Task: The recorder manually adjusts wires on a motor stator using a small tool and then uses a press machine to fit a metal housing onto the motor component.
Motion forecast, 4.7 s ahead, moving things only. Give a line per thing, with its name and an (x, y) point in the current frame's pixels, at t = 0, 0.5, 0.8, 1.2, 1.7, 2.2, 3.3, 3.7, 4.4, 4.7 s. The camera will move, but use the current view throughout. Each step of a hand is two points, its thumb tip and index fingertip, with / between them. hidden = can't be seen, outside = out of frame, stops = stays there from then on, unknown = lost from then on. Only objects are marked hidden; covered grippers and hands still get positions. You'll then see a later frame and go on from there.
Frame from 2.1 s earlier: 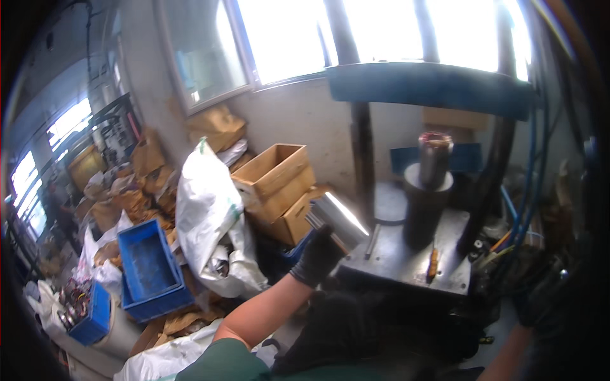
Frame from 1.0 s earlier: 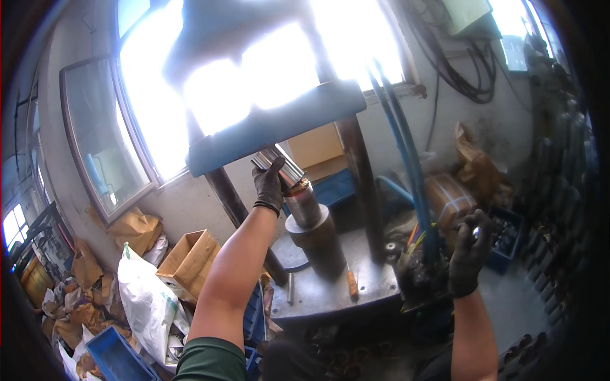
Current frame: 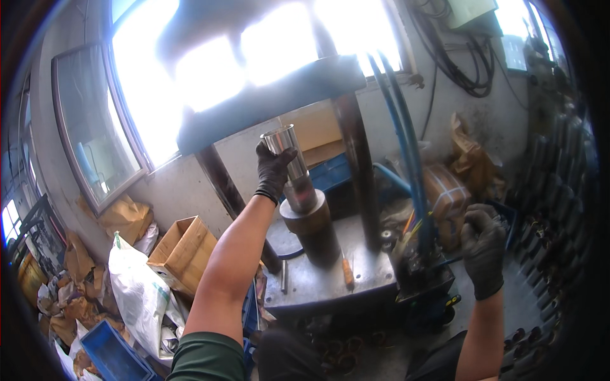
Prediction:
shiny steel motor housing: (283, 150) (285, 155) (287, 155) (290, 152) (291, 152) (289, 155) (290, 157) (291, 161) (294, 170) (294, 175)
blue press lever with steel ball knob: (450, 260) (438, 279) (452, 295) (451, 303) (451, 302) (450, 301) (446, 288) (449, 305) stops
left hand: (293, 150)/(272, 140) (305, 177)/(287, 171) (307, 180)/(288, 174) (309, 179)/(293, 175) (312, 182)/(294, 173) (310, 180)/(292, 176) (303, 178)/(291, 168) (312, 184)/(282, 170) (302, 181)/(290, 177) (303, 182)/(290, 177)
right hand: (469, 223)/(465, 214) (456, 297)/(457, 281) (462, 337)/(467, 326) (458, 347)/(467, 344) (460, 343)/(468, 341) (460, 342)/(470, 340) (456, 307)/(464, 286) (452, 349)/(463, 347) (454, 346)/(465, 343) (455, 344)/(465, 343)

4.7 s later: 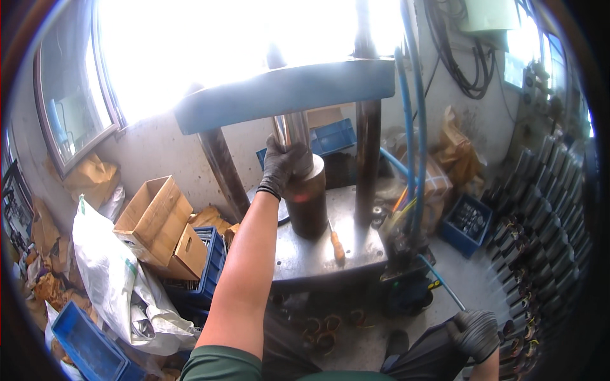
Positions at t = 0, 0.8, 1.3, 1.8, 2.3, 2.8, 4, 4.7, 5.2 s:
shiny steel motor housing: (293, 135) (296, 144) (297, 144) (294, 145) (296, 146) (296, 145) (305, 240) (300, 246) (301, 248)
blue press lever with steel ball knob: (445, 286) (445, 281) (450, 283) (445, 279) (448, 280) (447, 272) (449, 263) (465, 275) (465, 275)
left hand: (302, 144)/(286, 137) (306, 146)/(287, 140) (308, 148)/(289, 141) (308, 149)/(289, 142) (308, 149)/(289, 143) (307, 147)/(292, 144) (312, 241)/(307, 224) (283, 226)/(266, 227) (297, 229)/(287, 221)
right hand: (451, 327)/(460, 326) (457, 325)/(459, 313) (463, 324)/(461, 316) (462, 320)/(459, 312) (464, 323)/(461, 314) (474, 297)/(470, 290) (475, 259)/(474, 248) (316, 237)/(312, 239) (323, 280)/(333, 243)

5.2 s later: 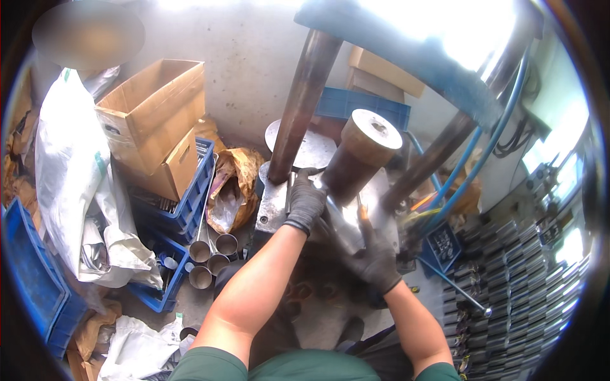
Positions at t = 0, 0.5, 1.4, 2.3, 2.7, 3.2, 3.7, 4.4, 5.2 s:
shiny steel motor housing: (326, 210) (330, 221) (336, 219) (403, 296) (411, 328) (389, 369) (355, 337) (394, 335) hidden
wound motor stator: hidden hidden hidden (401, 297) (414, 326) (394, 371) (357, 336) (397, 335) hidden
dull steel spacer tube: (345, 235) (350, 247) (394, 119) stops
left hand: (326, 186)/(315, 173) (329, 183)/(318, 177) (330, 178)/(324, 177) (361, 255)/(371, 235) (322, 241)/(325, 217) (307, 247)/(315, 243) (273, 291)/(281, 288) (267, 300)/(269, 300) (263, 325)/(263, 322)
right hand: (343, 253)/(366, 218) (343, 265)/(364, 235) (383, 130)/(398, 118) (406, 300)/(400, 296) (409, 334)/(406, 336) (399, 371)/(387, 372) (353, 338)/(352, 340) (390, 331)/(388, 329) (397, 320)/(397, 317)

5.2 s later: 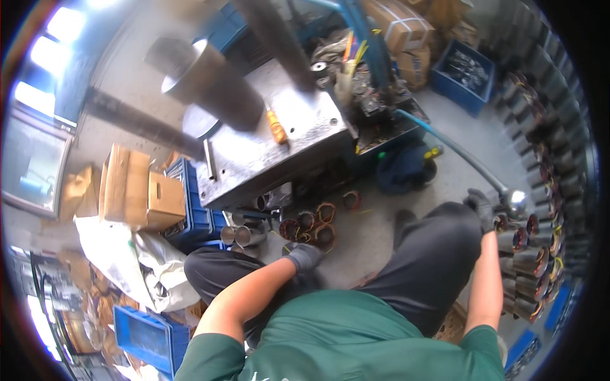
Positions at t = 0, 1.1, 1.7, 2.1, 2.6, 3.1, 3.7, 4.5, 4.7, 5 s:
motor stator with yellow, blue and red leads: hidden hidden (279, 145) (267, 116) (267, 133) (260, 148) (274, 157) (268, 153) (267, 153) (262, 153)
left hand: (315, 264)/(318, 259) (309, 217)/(300, 208) (272, 155)/(266, 136) (284, 139)/(236, 104) (293, 146)/(236, 109) (287, 164)/(229, 125) (293, 182)/(253, 130) (290, 183)/(244, 125) (288, 185)/(247, 126) (285, 173)/(231, 128)
right hand: (469, 194)/(469, 189) (361, 229)/(363, 217) (291, 160)/(298, 127) (276, 114)/(283, 91) (272, 129)/(279, 114) (269, 125)/(272, 125) (280, 129)/(282, 126) (292, 120)/(290, 109) (288, 124)/(290, 110) (284, 125)/(287, 114)

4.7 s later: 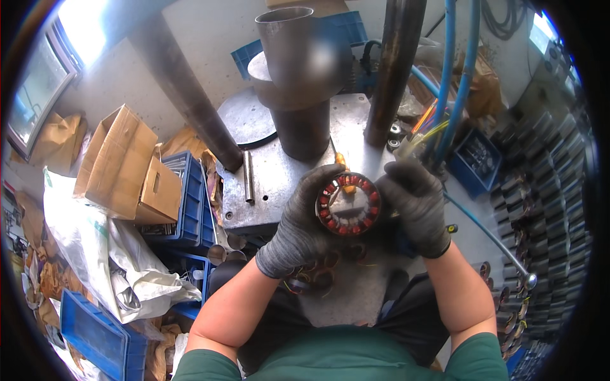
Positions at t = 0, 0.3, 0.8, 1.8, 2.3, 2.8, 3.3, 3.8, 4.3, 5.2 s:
motor stator with yellow, blue and red leads: (348, 204) (345, 203) (354, 204) (351, 195) (345, 195) (339, 193) (321, 185) (293, 164) (292, 168) (335, 198)
left hand: (359, 241)/(335, 167) (354, 227)/(329, 166) (346, 224)/(356, 182) (352, 228)/(332, 165) (358, 234)/(329, 159) (359, 232)/(323, 155) (348, 212)/(305, 155) (277, 176)/(289, 163) (279, 174)/(293, 159) (353, 224)/(317, 167)
right hand: (383, 185)/(384, 170) (384, 186)/(382, 173) (363, 201)/(342, 187) (354, 225)/(373, 166) (344, 232)/(364, 166) (354, 222)/(355, 160) (374, 194)/(363, 178) (363, 214)/(353, 205) (366, 215)/(359, 208) (395, 189)/(393, 181)

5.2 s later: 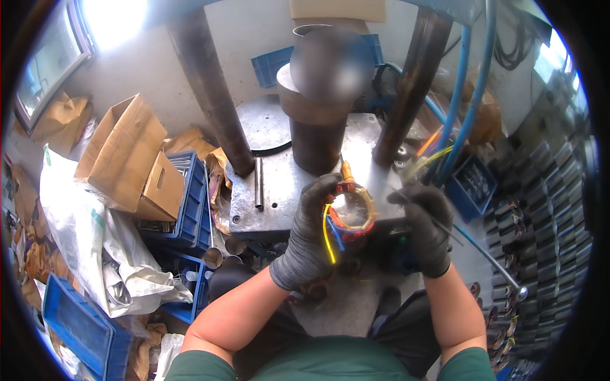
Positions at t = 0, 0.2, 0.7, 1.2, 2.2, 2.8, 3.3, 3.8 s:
motor stator with yellow, blue and red leads: (349, 210) (356, 215) (357, 219) (357, 221) (364, 222) (374, 206) stops
thin metal pick tool: (430, 218) (415, 238) (400, 240) (393, 244) hidden hidden hidden hidden
left hand: (362, 236)/(337, 179) (365, 232)/(344, 187) (365, 237)/(347, 185) (364, 233)/(349, 184) (372, 241)/(362, 192) (369, 234)/(359, 193) (372, 222)/(364, 203) (373, 203)/(376, 194)
right hand: (404, 206)/(403, 198) (392, 227)/(394, 218) (379, 224)/(383, 216) (366, 226)/(373, 218) (390, 189)/(349, 200) (398, 190)/(372, 187) (390, 200)/(383, 191) (402, 204)/(389, 196)

